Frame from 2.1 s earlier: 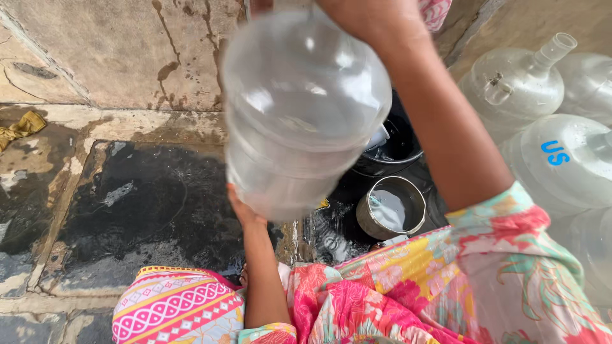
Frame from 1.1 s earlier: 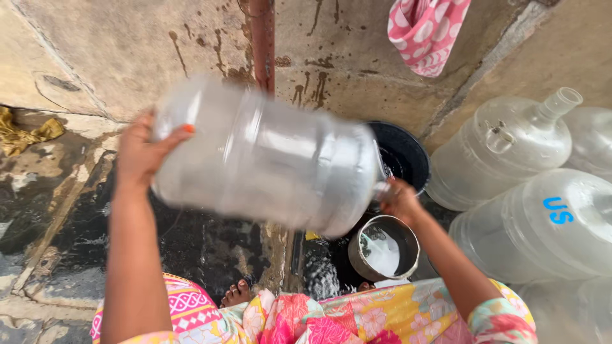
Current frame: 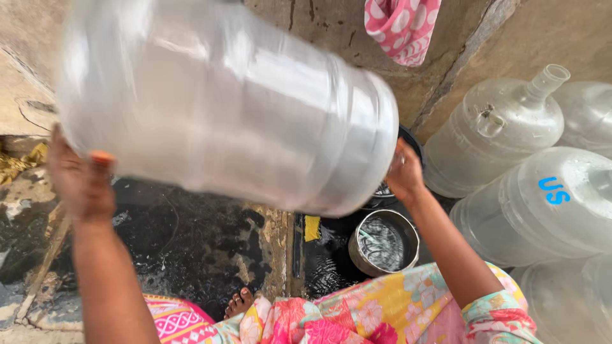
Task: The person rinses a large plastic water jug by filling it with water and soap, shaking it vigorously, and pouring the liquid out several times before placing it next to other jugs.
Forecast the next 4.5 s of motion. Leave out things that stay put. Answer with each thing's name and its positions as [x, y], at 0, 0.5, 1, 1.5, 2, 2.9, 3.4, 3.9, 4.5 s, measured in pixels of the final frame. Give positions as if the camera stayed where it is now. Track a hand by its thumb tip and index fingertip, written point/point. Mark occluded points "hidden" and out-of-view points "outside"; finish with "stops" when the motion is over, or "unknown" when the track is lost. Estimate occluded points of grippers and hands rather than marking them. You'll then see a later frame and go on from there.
large clear plastic water jug: [229, 107] [264, 198] [262, 130] [259, 135] [258, 184] [259, 207] [243, 101] [269, 199] [255, 158]
left hand: [110, 157]/[83, 114] [196, 164]/[159, 169] [171, 162]/[140, 132] [147, 153]/[132, 133] [184, 168]/[149, 175] [197, 174]/[161, 189] [124, 150]/[93, 127] [205, 162]/[166, 185] [175, 155]/[137, 164]
right hand: [401, 141]/[382, 137] [379, 186]/[374, 190] [413, 138]/[399, 140] [419, 130]/[403, 137] [384, 166]/[379, 174] [372, 185]/[365, 194] [427, 123]/[408, 119] [377, 185]/[373, 183] [389, 150]/[378, 156]

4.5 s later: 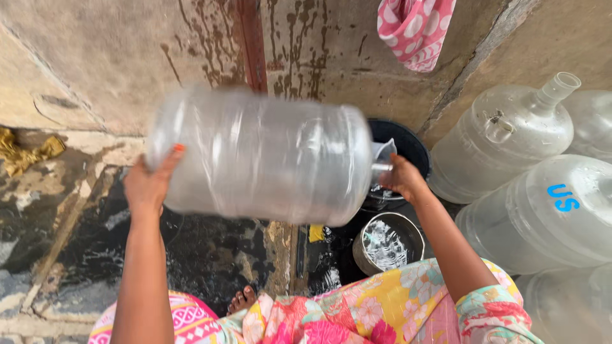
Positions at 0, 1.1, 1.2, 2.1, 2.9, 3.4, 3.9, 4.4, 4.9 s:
large clear plastic water jug: [260, 156] [266, 192] [250, 145] [220, 95] [235, 115] [400, 144] [458, 129] [450, 119] [408, 114]
left hand: [182, 149]/[143, 156] [201, 155]/[167, 169] [166, 137]/[141, 146] [94, 150]/[50, 115] [167, 102]/[121, 70] [445, 181]/[429, 72] [509, 163]/[506, 53] [370, 187]/[382, 189] [334, 182]/[348, 180]
right hand: [393, 155]/[381, 161] [379, 177]/[372, 190] [384, 158]/[382, 155] [432, 121]/[415, 119] [371, 160]/[355, 158] [341, 186]/[339, 174] [367, 191]/[369, 177] [397, 190]/[403, 178] [354, 187]/[363, 177]

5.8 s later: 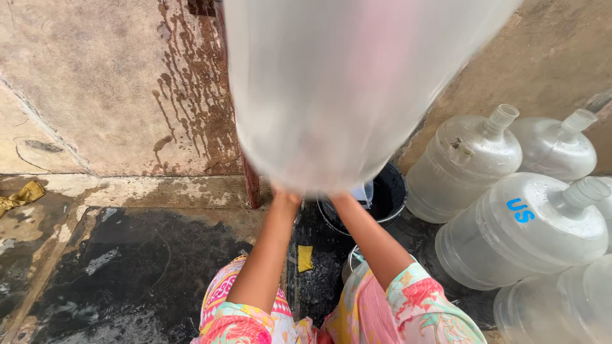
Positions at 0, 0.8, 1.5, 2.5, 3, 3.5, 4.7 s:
large clear plastic water jug: [344, 76] [305, 88] [398, 128] [379, 96] [358, 80] [387, 75] [380, 93]
left hand: [281, 160]/[300, 156] [274, 169]/[293, 164] [360, 194]/[367, 192] [314, 171]/[327, 173] [305, 181]/[325, 180] [309, 180]/[326, 182] [242, 123]/[264, 120]
right hand: [306, 160]/[316, 145] [287, 172]/[294, 161] [352, 151]/[356, 143] [340, 159]/[352, 149] [325, 163]/[336, 155] [328, 159]/[339, 153] [336, 175]/[344, 165]

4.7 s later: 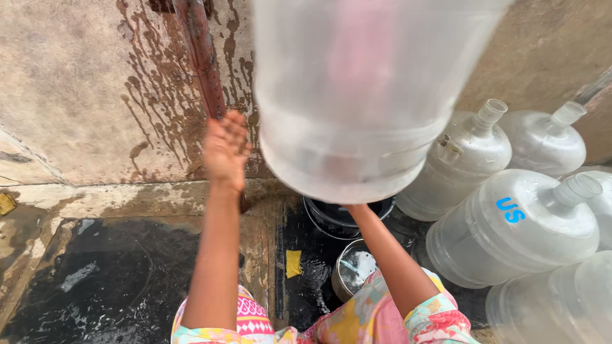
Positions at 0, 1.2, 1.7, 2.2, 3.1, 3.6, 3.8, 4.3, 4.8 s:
large clear plastic water jug: [363, 86] [258, 93] [389, 86] [241, 97] [236, 91] [402, 86] [352, 82] [352, 89] [338, 88]
left hand: [214, 123]/[237, 119] [191, 105]/[203, 87] [182, 101]/[196, 67] [154, 126]/[150, 94] [181, 128]/[181, 101] [216, 110]/[217, 73] [210, 126]/[208, 83] [234, 125]/[233, 80] [153, 116]/[170, 83]
right hand: [319, 172]/[328, 162] [322, 173]/[327, 160] [318, 173]/[323, 159] [318, 175]/[323, 162] [323, 171]/[326, 158] [336, 162]/[340, 150] [332, 167]/[335, 155] [327, 168]/[330, 156] [325, 173]/[328, 159]

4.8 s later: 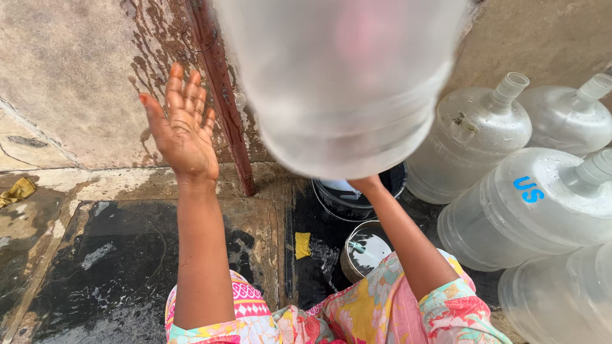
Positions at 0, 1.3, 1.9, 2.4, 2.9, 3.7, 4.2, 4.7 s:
large clear plastic water jug: [344, 75] [320, 71] [351, 46] [387, 81] [304, 62] [330, 29] [346, 42] [366, 72]
left hand: [148, 104]/[168, 70] [211, 116]/[229, 98] [275, 146]/[310, 137] [288, 144]/[317, 141] [293, 145]/[318, 141] [283, 130]/[308, 125] [291, 140]/[313, 140] [304, 146]/[316, 145]
right hand: [331, 164]/[334, 149] [305, 159]/[309, 154] [314, 139]/[323, 129] [328, 160]/[339, 151] [307, 155]/[318, 144] [304, 142]/[312, 127] [315, 144]/[324, 131] [315, 149]/[328, 133]

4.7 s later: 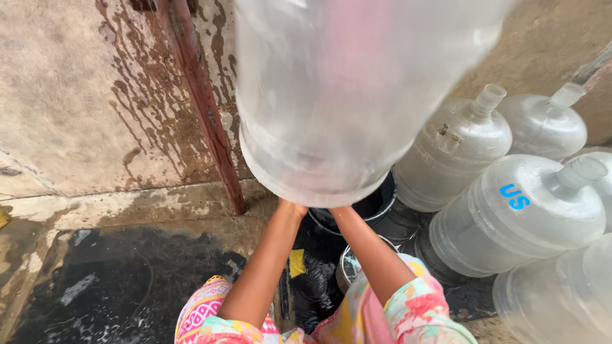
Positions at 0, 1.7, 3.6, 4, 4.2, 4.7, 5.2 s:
large clear plastic water jug: [349, 86] [359, 104] hidden outside stops
clear water jug with blue US lettering: [516, 216] [516, 216] hidden [336, 218] [258, 223] [225, 217] [227, 220]
white plastic mug: [331, 206] [331, 206] [331, 206] [331, 206] [331, 206] [331, 206] [323, 171]
left hand: [292, 162]/[304, 160] [116, 130]/[92, 137] unknown
right hand: [303, 164]/[315, 148] [363, 151]/[345, 145] unknown

